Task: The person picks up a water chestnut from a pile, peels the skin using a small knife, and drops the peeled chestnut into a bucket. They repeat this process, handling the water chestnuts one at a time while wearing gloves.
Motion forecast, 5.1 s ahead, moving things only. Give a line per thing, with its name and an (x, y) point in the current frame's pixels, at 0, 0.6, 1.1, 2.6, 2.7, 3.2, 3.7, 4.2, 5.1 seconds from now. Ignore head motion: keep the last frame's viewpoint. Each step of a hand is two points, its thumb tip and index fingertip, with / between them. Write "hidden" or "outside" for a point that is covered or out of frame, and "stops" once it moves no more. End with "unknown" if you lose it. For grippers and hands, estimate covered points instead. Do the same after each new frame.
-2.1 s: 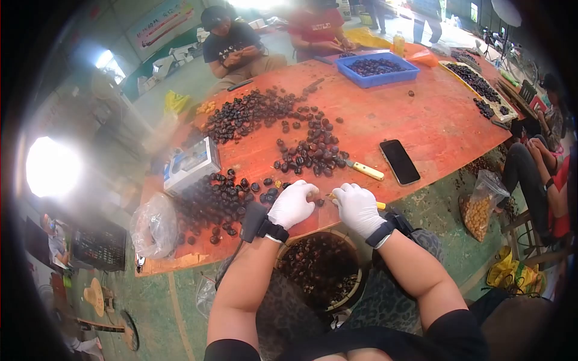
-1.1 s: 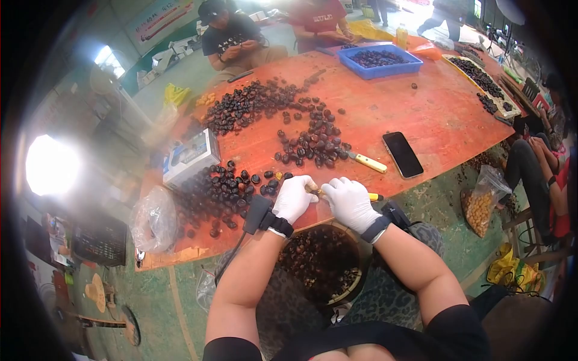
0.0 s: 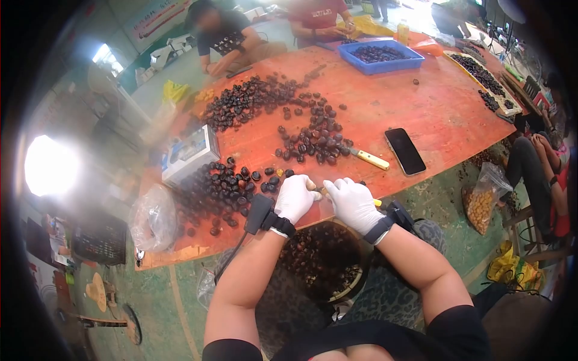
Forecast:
small yellow-handled knife: (377, 203) (383, 200) (383, 198) (371, 193) (369, 195) (378, 196) (385, 193) (384, 193) (376, 191)
left hand: (319, 198)/(309, 190) (290, 186)/(291, 180) (279, 157)/(278, 143) (313, 199)/(305, 190) (313, 199)/(305, 191) (310, 197)/(305, 190) (212, 172)/(208, 170) (284, 133)/(277, 130) (317, 200)/(313, 188)
right hand: (333, 196)/(329, 185) (336, 195)/(334, 182) (340, 191)/(342, 187) (325, 195)/(326, 190) (323, 196)/(324, 191) (331, 196)/(330, 192) (335, 192)/(338, 186) (336, 191)/(338, 185) (327, 197)/(331, 190)

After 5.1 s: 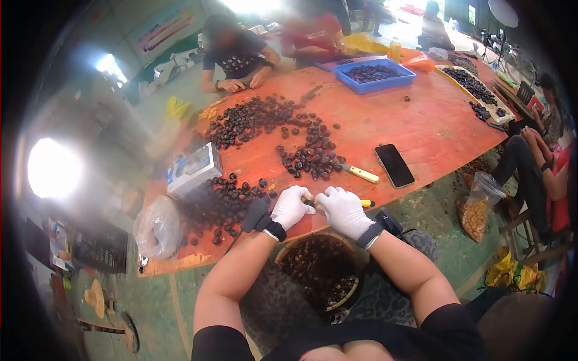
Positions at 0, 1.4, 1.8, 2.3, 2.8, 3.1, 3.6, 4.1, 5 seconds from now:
left hand: (312, 212)/(308, 202) (312, 210)/(306, 204) (216, 189)/(212, 184) (262, 138)/(261, 138) (299, 130)/(297, 131) (305, 138)/(306, 135) (307, 152)/(305, 149) (283, 154)/(289, 153) (321, 127)/(325, 121)
right hand: (321, 209)/(324, 203) (329, 209)/(328, 205) (331, 204)/(334, 199) (330, 203)/(333, 197) (329, 203)/(332, 196) (329, 202)/(333, 196) (328, 201)/(332, 195) (317, 218)/(313, 209) (327, 205)/(327, 196)

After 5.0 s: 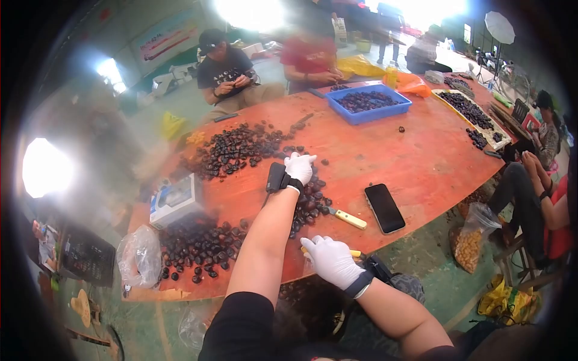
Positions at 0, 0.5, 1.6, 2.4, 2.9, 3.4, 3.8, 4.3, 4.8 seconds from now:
small yellow-handled knife: (355, 254) (362, 249) (350, 252) (353, 260) (352, 258) (351, 259) (347, 259) (341, 259) (338, 259)
dark water chestnut: hidden hidden (284, 256) (220, 228) hidden hidden hidden hidden hidden
dark water chestnut: hidden hidden hidden (258, 247) (260, 245) (262, 246) (276, 251) (280, 254) (280, 255)
left hand: (308, 163)/(313, 156) (264, 176)/(266, 161) (287, 265)/(281, 252) (222, 232)/(220, 224) (268, 257)/(258, 239) (261, 255)/(260, 241) (276, 261)/(280, 247) (279, 262)/(281, 247) (281, 262)/(280, 251)
right hand: (309, 254)/(309, 244) (315, 250)/(319, 245) (305, 259)/(306, 253) (302, 258)/(309, 253) (302, 256)/(309, 251) (301, 256)/(308, 251) (296, 259)/(302, 253) (291, 259)/(296, 253) (293, 260)/(294, 255)

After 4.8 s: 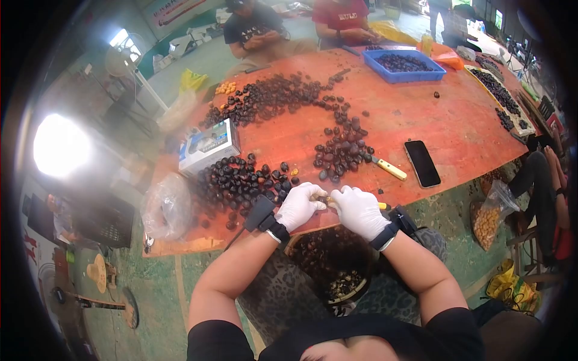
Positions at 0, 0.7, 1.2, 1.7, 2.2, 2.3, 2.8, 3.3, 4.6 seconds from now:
small yellow-handled knife: (382, 206) (382, 209) (391, 207) (392, 206) (398, 199) (393, 198) (387, 201) (400, 204) (386, 202)
dark water chestnut: (322, 199) (321, 200) (267, 172) hidden hidden hidden hidden hidden hidden
left hand: (323, 206)/(323, 195) (323, 207)/(316, 197) (270, 176)/(269, 167) (307, 177)/(299, 165) (327, 197)/(327, 187) (328, 198)/(328, 187) (329, 199)/(323, 190) (303, 177)/(302, 167) (330, 199)/(333, 190)
right hand: (337, 204)/(339, 199) (337, 205)/(340, 201) (345, 202)/(348, 199) (345, 202)/(350, 198) (349, 198)/(355, 191) (346, 200)/(351, 193) (342, 197)/(346, 192) (352, 197)/(359, 192) (341, 198)/(345, 192)

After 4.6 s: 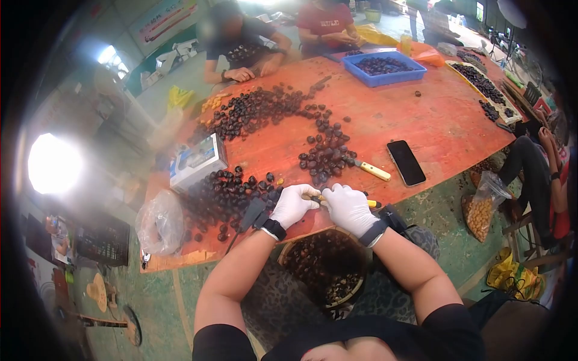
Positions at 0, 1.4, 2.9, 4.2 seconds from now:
small yellow-handled knife: (371, 203) (387, 204) (382, 203) (377, 205)
left hand: (316, 205)/(319, 196) (319, 200)/(320, 189) (314, 185)/(308, 174) (316, 207)/(312, 198)
right hand: (326, 203)/(330, 197) (341, 198)/(347, 193) (339, 200)/(343, 196) (330, 204)/(335, 198)

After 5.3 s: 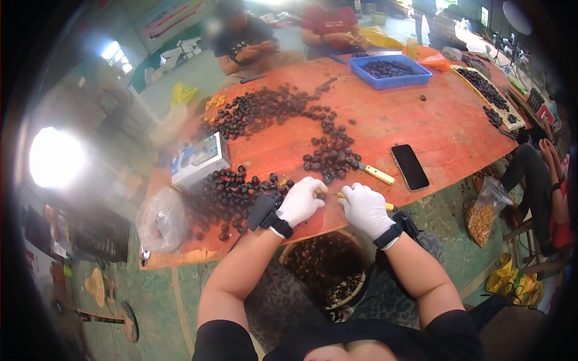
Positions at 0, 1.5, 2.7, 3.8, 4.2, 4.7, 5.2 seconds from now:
left hand: (322, 204)/(322, 192) (300, 186)/(301, 182) (328, 204)/(322, 194) (328, 201)/(329, 189) (327, 204)/(327, 192) (330, 204)/(323, 193) (317, 179)/(317, 167)

